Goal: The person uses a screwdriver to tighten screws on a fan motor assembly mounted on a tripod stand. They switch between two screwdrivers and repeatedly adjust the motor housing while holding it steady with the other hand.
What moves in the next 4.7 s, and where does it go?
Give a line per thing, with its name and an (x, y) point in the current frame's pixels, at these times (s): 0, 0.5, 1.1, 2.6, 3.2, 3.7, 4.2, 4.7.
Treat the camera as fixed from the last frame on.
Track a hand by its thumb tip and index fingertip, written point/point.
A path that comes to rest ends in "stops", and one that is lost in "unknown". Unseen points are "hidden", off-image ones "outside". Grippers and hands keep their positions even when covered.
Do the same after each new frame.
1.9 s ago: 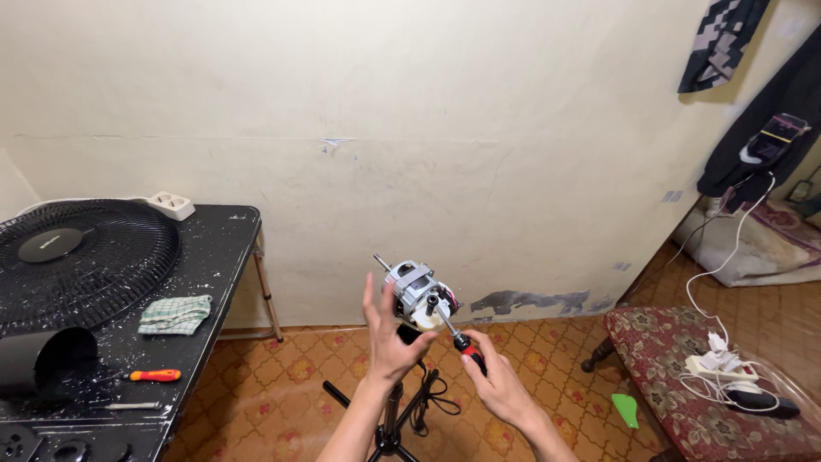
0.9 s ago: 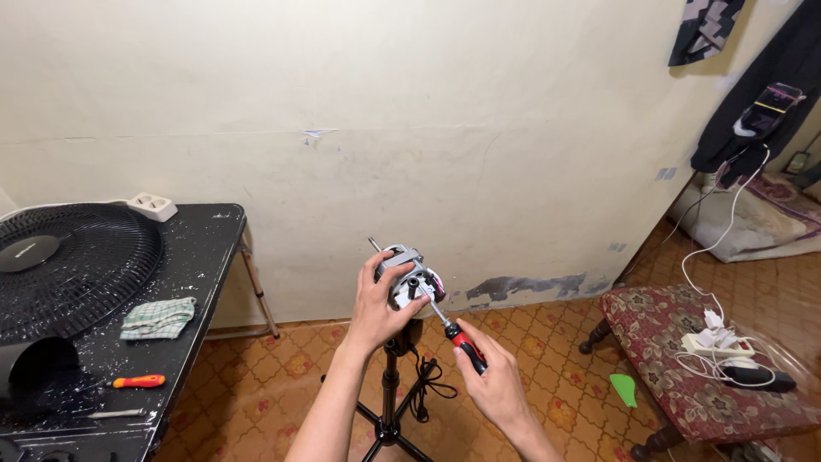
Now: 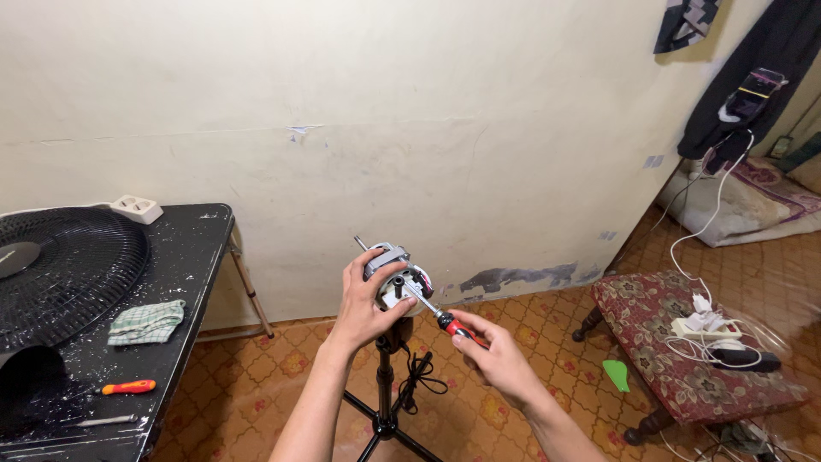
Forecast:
large red and black screwdriver: (452, 325) (435, 326) (452, 316) (450, 293) (453, 304) (431, 329) (431, 316) (435, 314)
left hand: (413, 303)/(404, 267) (408, 304)/(396, 268) (404, 305)/(383, 262) (422, 308)/(391, 242) (426, 300)/(379, 240) (419, 304)/(364, 255) stops
right hand: (454, 336)/(448, 309) (445, 343)/(437, 306) (452, 324)/(449, 294) (448, 299)/(441, 271) (453, 317)/(452, 283) (441, 346)/(433, 317) (441, 325)/(434, 308) (447, 319)/(438, 306)

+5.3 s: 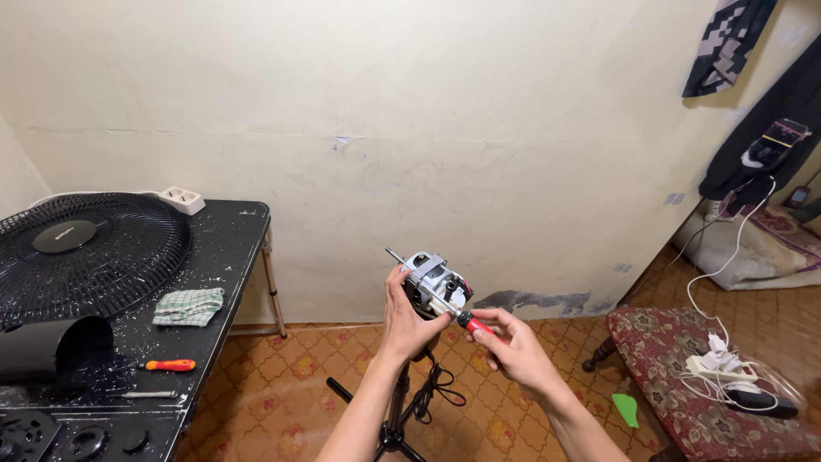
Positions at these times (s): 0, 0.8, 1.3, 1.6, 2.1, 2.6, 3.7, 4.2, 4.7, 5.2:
large red and black screwdriver: (468, 322) (465, 320) (469, 334) (486, 368) (479, 358) (480, 356) (474, 358) (458, 349) stops
left hand: (448, 314)/(407, 267) (446, 312)/(402, 269) (439, 307)/(392, 260) (436, 324)/(401, 266) (432, 314)/(409, 270) (431, 314)/(408, 272) (422, 311)/(409, 270) (418, 313)/(409, 270) stops
right hand: (476, 332)/(471, 315) (481, 340)/(453, 311) (475, 359)/(467, 317) (486, 384)/(475, 344) (481, 373)/(466, 339) (482, 370)/(467, 338) (479, 373)/(468, 338) (456, 359)/(448, 330) (455, 359)/(446, 331) (450, 350)/(442, 321)

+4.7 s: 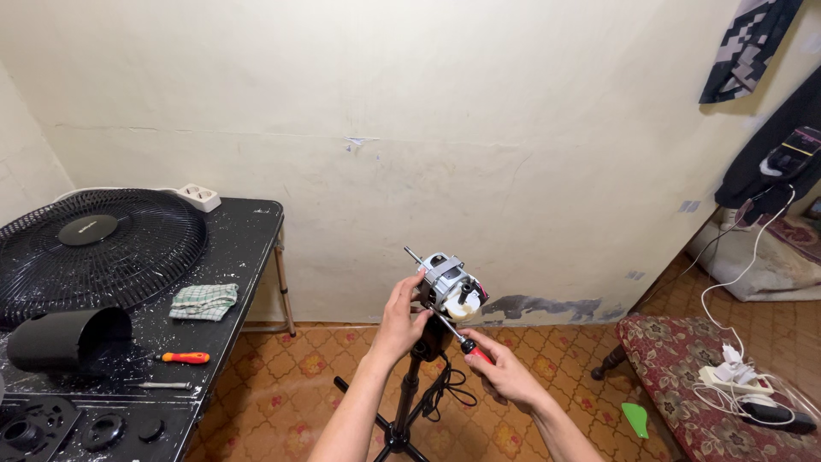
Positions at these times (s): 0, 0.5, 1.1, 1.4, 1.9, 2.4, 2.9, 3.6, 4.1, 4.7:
large red and black screwdriver: (470, 348) (468, 346) (472, 354) (514, 368) (518, 373) (537, 332) (538, 265) (525, 250) (520, 240) (500, 231)
left hand: (429, 313)/(422, 271) (424, 312)/(422, 271) (425, 316)/(418, 269) (443, 334)/(418, 290) (472, 366)/(491, 346) (497, 350)/(487, 337) (480, 326)/(456, 269) (471, 319)/(455, 266) stops
right hand: (466, 359)/(458, 331) (461, 350)/(454, 321) (482, 377)/(470, 341) (514, 386)/(506, 351) (544, 379)/(535, 362) (535, 332)/(526, 326) (537, 258)/(530, 264) (516, 246)/(517, 249) (507, 240)/(509, 243) (480, 240)/(484, 248)

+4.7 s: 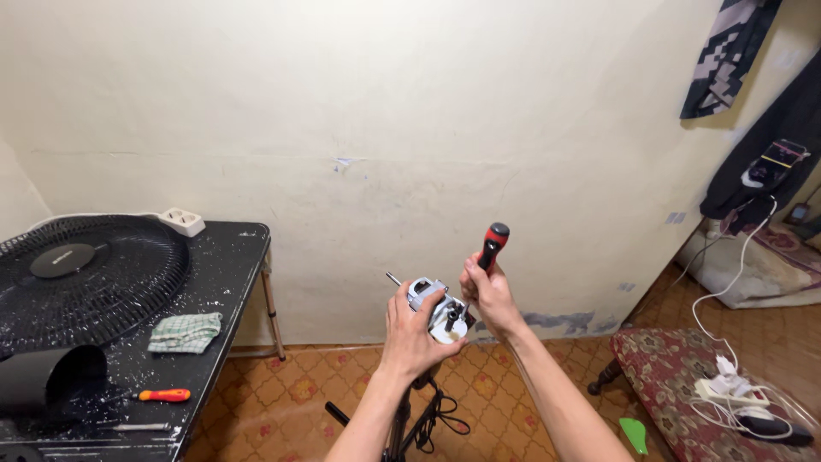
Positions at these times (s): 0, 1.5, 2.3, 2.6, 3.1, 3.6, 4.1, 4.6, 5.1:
large red and black screwdriver: (489, 254) (522, 278) (512, 365) (490, 387) (371, 389) (244, 400) (181, 373) (188, 351) (186, 356)
left hand: (460, 343)/(441, 290) (466, 349)/(436, 286) (445, 344)/(452, 335) (459, 369)/(445, 346) (349, 369)/(347, 350) (252, 392)/(236, 375) (195, 365)/(179, 348) (232, 357)/(176, 332) (226, 359)/(178, 340)
right hand: (469, 264)/(473, 271) (512, 269)/(502, 280) (507, 343)/(488, 341) (474, 375)/(462, 350) (399, 415)/(400, 384) (351, 407)/(348, 371) (504, 345)/(509, 348) (486, 357)/(487, 366) (316, 387)/(306, 378)

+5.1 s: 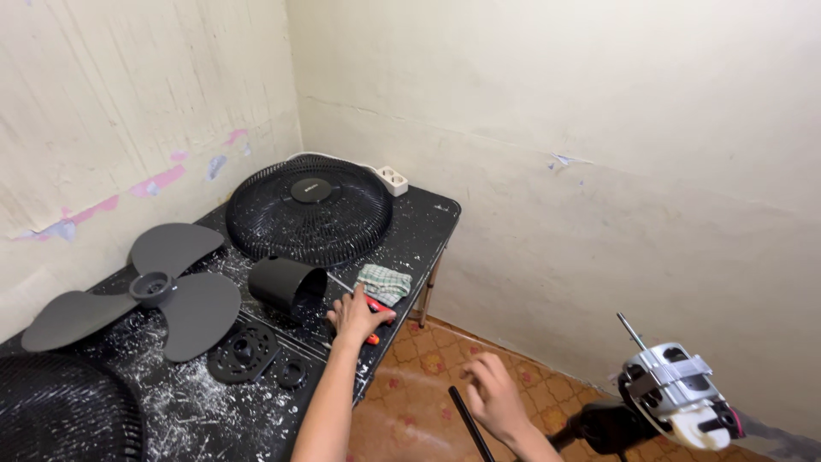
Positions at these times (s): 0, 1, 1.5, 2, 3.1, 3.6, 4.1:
small red and yellow screwdriver: (369, 338) (369, 338) (356, 333) (452, 375) outside outside outside
fan motor on black stand: (677, 393) (677, 393) (677, 393) (677, 393) (652, 381) (657, 383) (657, 418)
left hand: (393, 317)/(361, 284) (298, 369)/(291, 354) (289, 376)/(284, 360) (293, 369)/(290, 358) (632, 449)/(575, 378) (614, 444)/(600, 390) outside/(601, 407)
right hand: (473, 385)/(468, 373) (394, 319)/(395, 298) (373, 336)/(374, 325) (464, 379)/(455, 366) outside outside/(739, 460) outside/(745, 435)

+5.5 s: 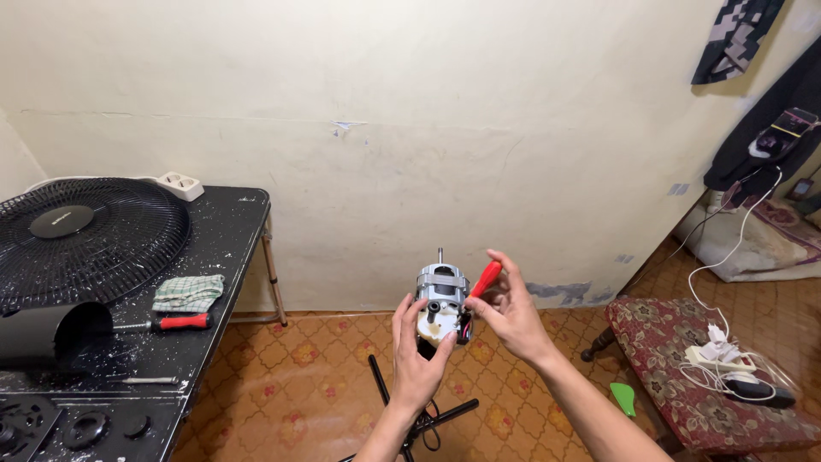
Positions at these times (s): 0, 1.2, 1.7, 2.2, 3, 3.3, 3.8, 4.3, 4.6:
small red and yellow screwdriver: (485, 281) (468, 287) (465, 289) (469, 286) (468, 288) (473, 287) (468, 287) stops
left hand: (454, 335)/(425, 297) (446, 322)/(423, 304) (453, 327)/(418, 301) (434, 343)/(443, 320) (448, 338)/(460, 323) (445, 342)/(456, 325) (439, 337)/(451, 319) stops
right hand: (471, 303)/(490, 251) (473, 279)/(469, 265) (465, 287)/(460, 273) (473, 280)/(472, 262) (470, 285)/(460, 268) (473, 283)/(467, 271) (476, 283)/(465, 266) (462, 284)/(458, 266) (462, 280)/(455, 266)

